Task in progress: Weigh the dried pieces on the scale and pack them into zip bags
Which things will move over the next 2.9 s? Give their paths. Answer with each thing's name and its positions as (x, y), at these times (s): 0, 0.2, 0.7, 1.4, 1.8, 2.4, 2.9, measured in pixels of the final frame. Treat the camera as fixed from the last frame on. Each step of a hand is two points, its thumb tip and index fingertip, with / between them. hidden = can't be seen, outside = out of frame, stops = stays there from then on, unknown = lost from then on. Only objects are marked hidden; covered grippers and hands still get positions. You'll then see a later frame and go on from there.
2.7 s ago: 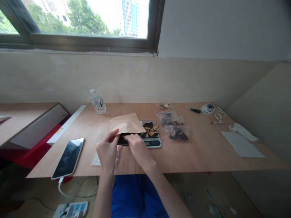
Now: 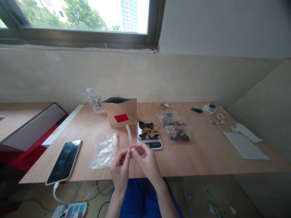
clear zip bag: (129, 137) (134, 137) (129, 133) (131, 136) (132, 136) (133, 132) (127, 138)
handful of tan dried pieces: (152, 133) (152, 133) (153, 133) (152, 132) (154, 129) (139, 135) (126, 140)
left hand: (130, 152)/(131, 150) (132, 151)/(133, 151) (124, 135)/(123, 139) (127, 134)/(127, 137) (130, 134)/(130, 138) (129, 138)/(129, 141) (118, 136)/(118, 142)
right hand: (133, 149)/(132, 148) (136, 148)/(135, 150) (152, 135)/(152, 129) (152, 133)/(152, 130) (152, 127)/(149, 124) (131, 133)/(130, 130) (138, 135)/(144, 121)

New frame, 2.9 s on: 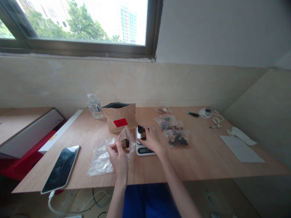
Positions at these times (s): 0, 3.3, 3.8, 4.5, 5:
clear zip bag: (126, 143) (133, 144) (130, 146) (146, 153) (149, 154)
handful of tan dried pieces: (126, 145) (132, 146) (130, 149) (144, 160) (146, 161)
handful of dark dried pieces: (142, 132) (138, 128) (132, 149) (152, 157) (152, 159)
left hand: (118, 141)/(118, 146) (126, 141)/(125, 145) (124, 140)/(121, 146) (130, 142)/(139, 145) (137, 146)/(140, 146)
right hand: (137, 139)/(143, 126) (137, 132)/(135, 122) (144, 133)/(140, 128) (163, 137)/(161, 139) (162, 144)/(160, 143)

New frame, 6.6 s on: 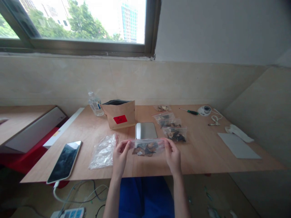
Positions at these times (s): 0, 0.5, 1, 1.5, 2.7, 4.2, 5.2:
left hand: (130, 143)/(132, 143) (131, 143)/(130, 144) (133, 143)/(133, 144) (133, 143)/(133, 144) (135, 144)/(135, 143) (138, 146)/(138, 145) (142, 147)/(143, 146)
right hand: (165, 142)/(161, 140) (165, 142)/(161, 143) (162, 142)/(159, 141) (161, 142)/(159, 142) (159, 142)/(158, 143) (155, 144)/(154, 144) (151, 145)/(150, 146)

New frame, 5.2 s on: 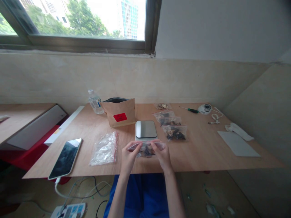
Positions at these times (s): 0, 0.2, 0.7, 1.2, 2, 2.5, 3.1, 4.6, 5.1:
kraft paper pouch with red label: (120, 112) (120, 112) (120, 112) (120, 112) (120, 112) (120, 112) (121, 112) (123, 127) (125, 128)
clear zip bag: (146, 149) (146, 149) (146, 150) (145, 150) (149, 150) (176, 142) (176, 136) stops
handful of tan dried pieces: (145, 151) (145, 152) (145, 152) (145, 153) (146, 153) (174, 145) (173, 138) stops
handful of dark dried pieces: (148, 151) (148, 152) (148, 152) (147, 153) (154, 152) (179, 146) hidden (180, 138) (180, 138)
left hand: (142, 144)/(143, 144) (143, 145)/(143, 144) (144, 146)/(144, 145) (144, 145)/(144, 145) (133, 138)/(142, 148) (120, 112)/(118, 105) (119, 98)/(115, 94) (126, 129)/(130, 130) (124, 127)/(128, 124)
right hand: (151, 143)/(150, 143) (149, 144)/(148, 144) (149, 146)/(147, 146) (146, 144)/(146, 145) (167, 137)/(155, 144) (186, 134)/(191, 132) (169, 139)/(175, 132) unknown

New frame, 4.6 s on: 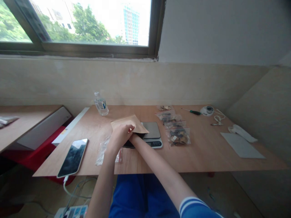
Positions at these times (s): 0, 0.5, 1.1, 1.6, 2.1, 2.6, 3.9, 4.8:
kraft paper pouch with red label: (129, 127) (130, 128) (131, 127) (131, 127) (123, 127) (122, 128) (123, 129) (128, 127)
few brown dried pieces: hidden hidden hidden (135, 134) (151, 128) (148, 128) (149, 130) (151, 129)
left hand: (132, 129)/(135, 130) (130, 127)/(133, 125) (130, 126)/(131, 124) (129, 124)/(129, 122) (120, 123)/(121, 121) (118, 124)/(119, 122) (122, 124)/(121, 124) (125, 124)/(126, 123)

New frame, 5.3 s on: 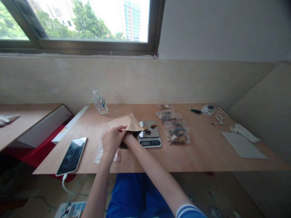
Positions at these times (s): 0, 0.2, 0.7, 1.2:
left hand: (126, 129)/(126, 126) (126, 128)/(126, 126) (124, 127)/(125, 124) (117, 130)/(120, 126)

